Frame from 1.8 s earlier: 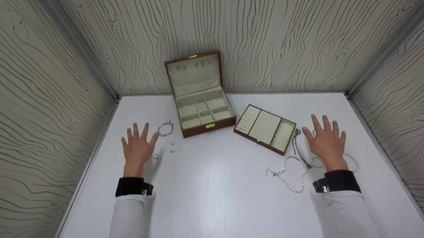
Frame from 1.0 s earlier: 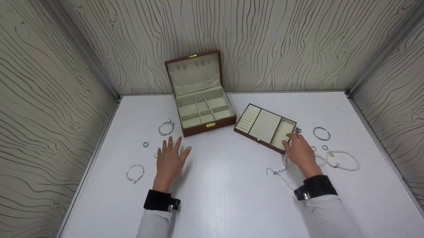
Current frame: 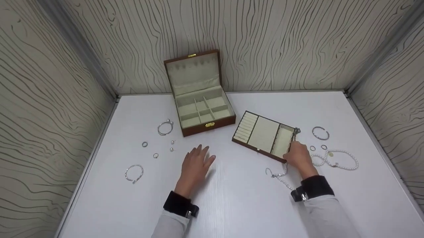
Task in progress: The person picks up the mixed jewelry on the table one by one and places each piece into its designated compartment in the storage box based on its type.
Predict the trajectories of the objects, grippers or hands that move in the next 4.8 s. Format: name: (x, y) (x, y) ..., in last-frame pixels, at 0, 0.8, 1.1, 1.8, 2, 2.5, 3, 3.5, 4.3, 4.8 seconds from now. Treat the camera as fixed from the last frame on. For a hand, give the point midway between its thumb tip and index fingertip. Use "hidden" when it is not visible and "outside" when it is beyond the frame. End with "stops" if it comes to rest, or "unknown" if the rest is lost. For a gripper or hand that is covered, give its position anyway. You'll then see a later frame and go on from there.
brown jewelry tray with cream lining: (264, 136) (250, 152) (241, 151) (229, 153) stops
left hand: (216, 157) (228, 157) (222, 156) (207, 159) (206, 160) (206, 164) (206, 164) (191, 155) (175, 145) (179, 146)
right hand: (292, 160) (284, 163) (275, 163) (262, 169) (262, 165) (262, 162) (260, 153) stops

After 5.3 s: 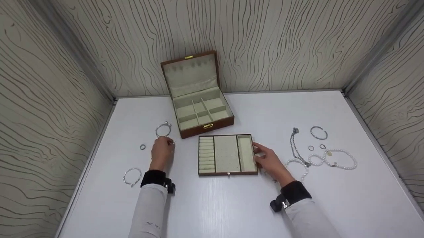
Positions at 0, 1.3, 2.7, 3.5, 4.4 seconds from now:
pearl stud earring: (172, 143) (205, 148) hidden hidden (217, 139)
left hand: (178, 149) (212, 153) (220, 144) (222, 143) (219, 145)

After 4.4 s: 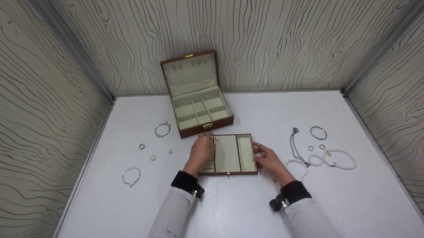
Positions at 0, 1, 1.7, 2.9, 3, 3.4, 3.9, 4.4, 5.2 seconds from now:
pearl stud earring: (170, 151) (170, 151) (170, 152) (170, 155) (170, 154) (177, 150) (196, 138) (215, 135) hidden
left hand: (218, 144) (172, 155) (175, 157) (176, 160) (176, 160) (183, 155) (202, 144) (220, 140) (225, 141)

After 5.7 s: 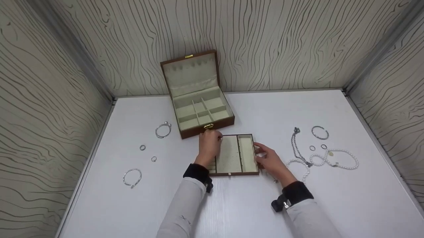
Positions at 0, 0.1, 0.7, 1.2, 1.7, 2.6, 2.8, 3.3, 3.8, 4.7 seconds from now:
wide silver ring: (142, 147) (142, 147) (142, 147) (142, 147) (142, 147) (142, 147) (143, 148) (143, 148) (143, 149) (153, 142)
left hand: (227, 143) (227, 143) (227, 144) (227, 144) (217, 142) (151, 148) (151, 149) (150, 153) (149, 154) (160, 147)

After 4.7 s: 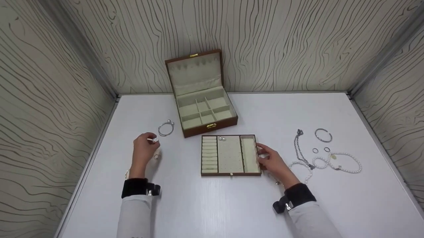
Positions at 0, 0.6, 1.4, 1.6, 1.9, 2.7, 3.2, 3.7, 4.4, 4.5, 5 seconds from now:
wide silver ring: (156, 139) (185, 140) (205, 152) (207, 158) (210, 165) stops
left hand: (163, 145) (191, 145) (211, 157) (213, 163) (216, 171) stops

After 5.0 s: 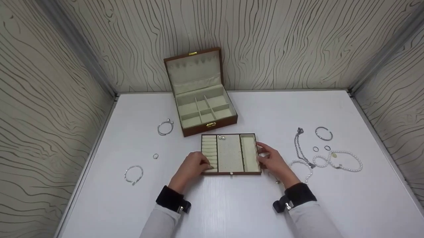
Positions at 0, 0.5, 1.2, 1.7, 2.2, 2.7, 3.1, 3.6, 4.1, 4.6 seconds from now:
thin gold ring: (156, 156) (156, 156) (156, 156) (156, 156) (155, 156) (157, 156) (159, 153) (175, 146) (196, 150) (201, 156)
left hand: (215, 172) (215, 172) (204, 166) (163, 162) (162, 163) (163, 163) (166, 160) (181, 152) (201, 157) (208, 161)

